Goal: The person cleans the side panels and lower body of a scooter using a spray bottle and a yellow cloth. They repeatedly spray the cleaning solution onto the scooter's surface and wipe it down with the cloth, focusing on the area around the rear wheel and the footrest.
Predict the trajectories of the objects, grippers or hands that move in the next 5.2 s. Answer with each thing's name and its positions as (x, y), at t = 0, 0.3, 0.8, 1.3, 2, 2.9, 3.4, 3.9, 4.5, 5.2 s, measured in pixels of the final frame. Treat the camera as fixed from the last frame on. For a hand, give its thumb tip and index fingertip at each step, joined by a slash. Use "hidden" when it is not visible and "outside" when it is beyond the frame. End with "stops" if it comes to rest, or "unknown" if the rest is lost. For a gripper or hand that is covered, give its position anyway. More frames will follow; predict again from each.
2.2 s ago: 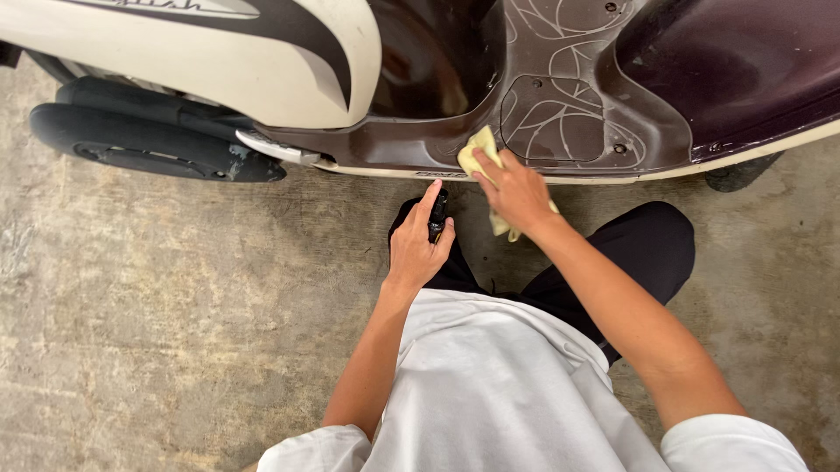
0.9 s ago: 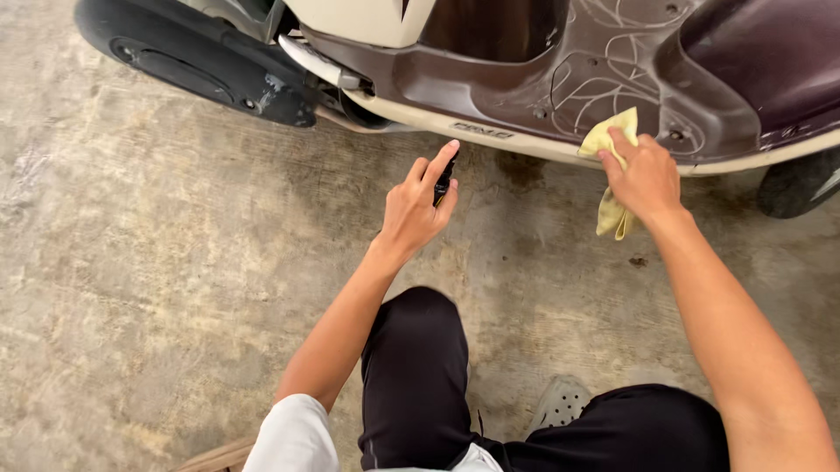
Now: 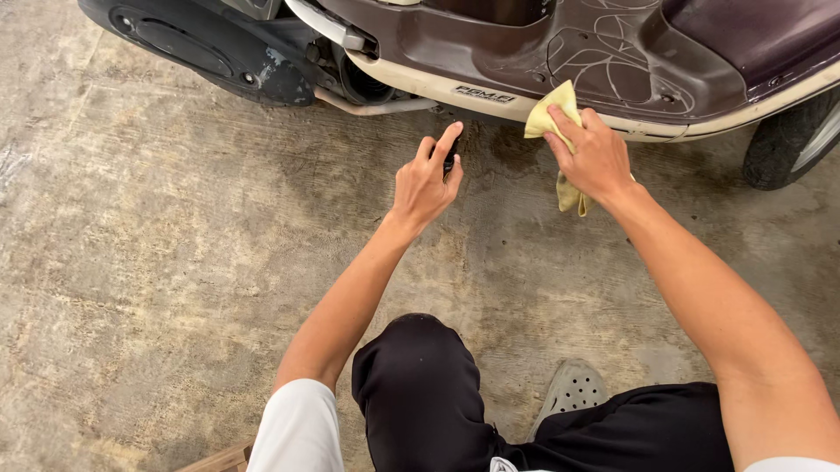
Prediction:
yellow cloth: (563, 136) (538, 147) (528, 141) (599, 134) (501, 99) (528, 95) (526, 97) (510, 101) (504, 94) (475, 82)
small black spray bottle: (449, 155) (459, 142) (468, 172) (473, 163) (472, 169) (432, 144) (427, 132) (431, 128) (423, 132) (409, 134)
left hand: (456, 158)/(455, 122) (465, 149)/(467, 107) (476, 184)/(494, 146) (482, 171)/(495, 132) (471, 183)/(489, 140) (443, 154)/(438, 104) (438, 137)/(426, 98) (441, 135)/(427, 94) (435, 136)/(416, 97) (418, 143)/(399, 103)
right hand: (548, 138)/(549, 110) (523, 152)/(522, 123) (512, 151)/(509, 122) (584, 136)/(596, 106) (485, 105)/(461, 88) (514, 110)/(483, 96) (510, 109)/(482, 98) (491, 106)/(462, 96) (484, 103)/(468, 92) (454, 95)/(455, 93)

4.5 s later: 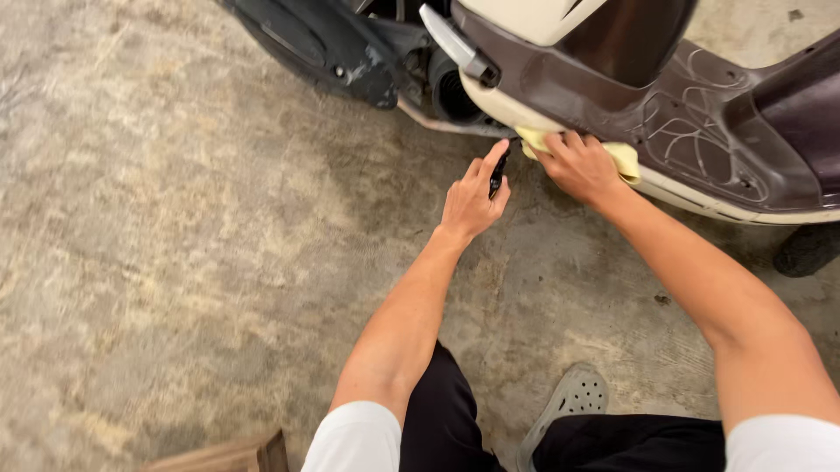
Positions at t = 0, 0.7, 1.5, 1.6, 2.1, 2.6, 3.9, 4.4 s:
yellow cloth: (575, 152) (552, 135) (541, 133) (563, 144) (564, 138) (564, 144) (549, 126) (521, 108)
small black spray bottle: (497, 173) (480, 171) (482, 169) (480, 167) (479, 167) (483, 166) (489, 171) (494, 176)
left hand: (505, 179)/(503, 138) (485, 182)/(482, 139) (488, 179)/(482, 139) (486, 179)/(481, 136) (483, 179)/(479, 138) (488, 178)/(485, 136) (493, 183)/(493, 140) (494, 189)/(502, 147)
right hand: (552, 156)/(539, 142) (527, 141)/(528, 140) (516, 137)/(519, 132) (536, 146)/(532, 133) (538, 138)/(536, 124) (540, 143)/(541, 137) (533, 134)/(513, 120) (507, 116)/(480, 93)

